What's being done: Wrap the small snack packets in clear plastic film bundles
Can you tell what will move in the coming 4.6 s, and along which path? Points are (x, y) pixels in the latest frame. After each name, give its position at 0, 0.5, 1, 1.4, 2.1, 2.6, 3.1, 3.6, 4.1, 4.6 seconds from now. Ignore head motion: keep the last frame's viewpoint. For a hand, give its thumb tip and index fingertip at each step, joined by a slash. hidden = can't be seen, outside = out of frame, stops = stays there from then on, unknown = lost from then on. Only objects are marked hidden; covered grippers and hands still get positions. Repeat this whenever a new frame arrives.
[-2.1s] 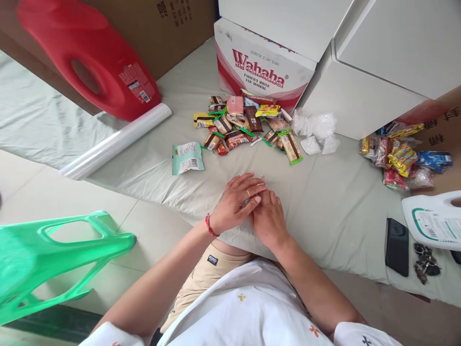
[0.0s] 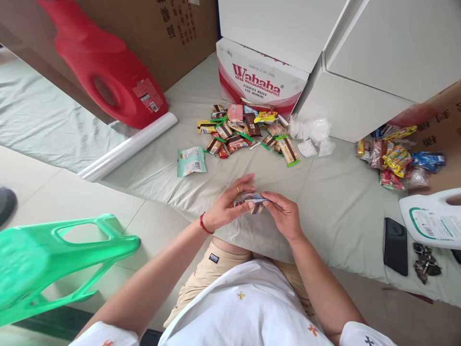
film-wrapped snack bundle: (255, 202) (262, 210) (267, 219) (282, 228) (404, 133) stops
clear plastic film sheet: (326, 148) (326, 148) (326, 148) (326, 148) (326, 148) (326, 148) (329, 146) (283, 175) (285, 161) (280, 165)
left hand: (257, 206)/(259, 195) (266, 202)/(262, 198) (271, 210)/(265, 206) (253, 203)/(253, 204) (235, 201)/(237, 204) (273, 171)/(278, 173) (278, 168)/(279, 170) (282, 168)/(279, 168) (273, 156)/(266, 160) (265, 152)/(262, 160)
right hand: (265, 202)/(261, 195) (270, 202)/(265, 198) (275, 211)/(267, 207) (288, 220)/(283, 222) (390, 169)/(385, 178) (330, 181)/(327, 184) (323, 150)/(327, 153) (287, 169)/(287, 169) (296, 165)/(299, 168) (293, 169)/(293, 170)

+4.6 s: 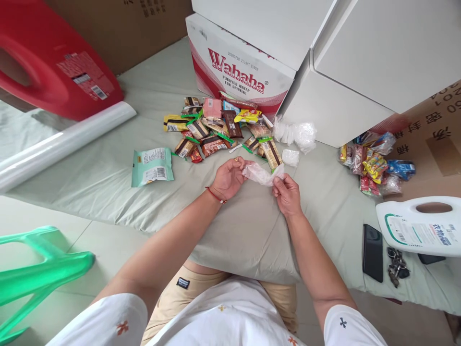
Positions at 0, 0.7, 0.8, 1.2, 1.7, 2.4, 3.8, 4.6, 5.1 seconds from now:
clear plastic film sheet: (262, 174) (264, 172) (261, 171) (254, 177) (258, 188) (269, 180) (283, 176) (240, 181) (256, 193)
left hand: (245, 158)/(241, 168) (252, 163)/(246, 166) (247, 158)/(240, 161) (240, 152)/(234, 157) (256, 164)/(249, 169) (271, 186)/(266, 192) (279, 201)/(275, 199) (198, 178)/(193, 180) (226, 170)/(226, 176)
right hand: (276, 178)/(277, 179) (280, 175)/(282, 175) (281, 175)/(283, 175) (286, 179)/(270, 182) (272, 178)/(274, 181) (279, 174)/(279, 178) (269, 190)/(272, 194) (280, 177)/(282, 181) (288, 195)/(290, 198)

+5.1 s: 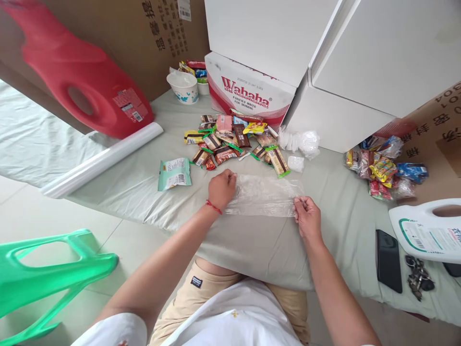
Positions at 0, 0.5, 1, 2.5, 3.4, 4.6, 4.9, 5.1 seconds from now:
clear plastic film sheet: (264, 196) (260, 200) (283, 191) (263, 195) (255, 198) (257, 207) stops
left hand: (236, 176)/(236, 181) (235, 172)/(234, 175) (281, 203)/(275, 213) (239, 170)/(240, 175) (234, 196)/(238, 192) (240, 211)/(247, 202) (239, 198)/(238, 193) (251, 182)/(240, 174)
right hand: (294, 197)/(296, 201) (291, 187)/(292, 189) (280, 216)/(276, 215) (286, 185)/(287, 191) (275, 190)/(277, 185) (292, 176)/(293, 175) (276, 181)/(276, 182) (273, 180)/(273, 181)

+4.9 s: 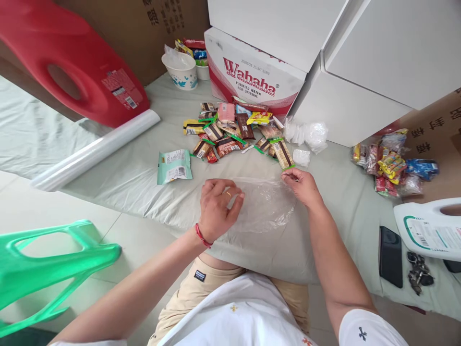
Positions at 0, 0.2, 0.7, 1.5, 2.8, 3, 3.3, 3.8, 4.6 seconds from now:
clear plastic film sheet: (259, 205) (261, 201) (258, 194) (257, 192) (255, 205) (255, 206) (254, 209) (260, 203) (258, 201)
left hand: (243, 194)/(241, 189) (255, 177)/(243, 169) (232, 157)/(233, 165) (224, 151)/(224, 159) (247, 186)/(245, 171) (244, 182)/(239, 165) (245, 186)/(240, 168) (239, 181)/(237, 166) (243, 174)/(243, 161)
right hand: (281, 176)/(281, 178) (279, 175)/(278, 176) (298, 168)/(296, 173) (228, 245)/(220, 224) (271, 202)/(274, 187) (288, 200)/(292, 188) (271, 189)/(267, 176) (262, 191)/(255, 192) (210, 260)/(205, 236)

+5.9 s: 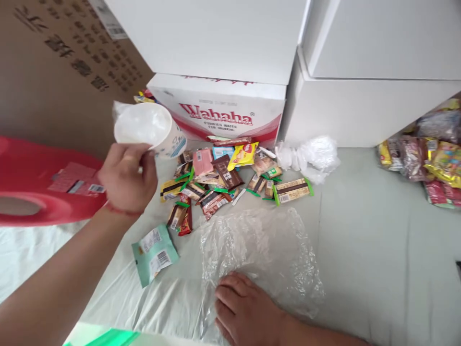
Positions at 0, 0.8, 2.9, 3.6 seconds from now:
paper cup with blue pattern: (153, 132) (296, 106) hidden hidden
white plastic bowl: (165, 118) (165, 118) (165, 118) (149, 124)
bunch of colorful snack packets: (145, 96) (145, 96) (145, 96) (150, 110)
crumpled plastic film wad: (137, 121) hidden (297, 143) (297, 143)
left hand: (163, 156)/(161, 149) (284, 116)/(287, 112) (167, 148)/(169, 145) (179, 130)/(177, 127)
right hand: (214, 326)/(215, 309) (218, 321)/(222, 311) (224, 327)/(223, 319) (222, 312)/(224, 314)

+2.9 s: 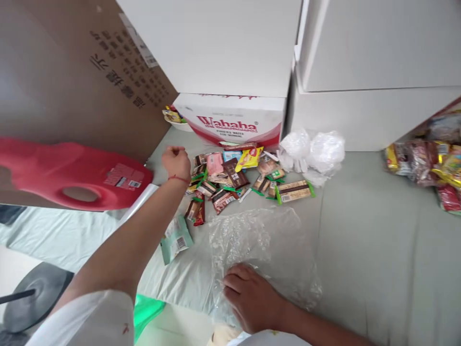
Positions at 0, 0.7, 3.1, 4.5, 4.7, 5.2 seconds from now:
white plastic bowl: (180, 124) (173, 133) (403, 207) stops
bunch of colorful snack packets: (174, 114) (174, 122) (235, 162) stops
left hand: (186, 153)/(187, 150) (195, 137)/(194, 135) (246, 226)/(248, 235) (261, 273)/(273, 267) (253, 260)/(256, 245) (230, 238)/(228, 220)
right hand: (227, 306)/(226, 300) (226, 294)/(227, 296) (226, 289)/(226, 287) unknown

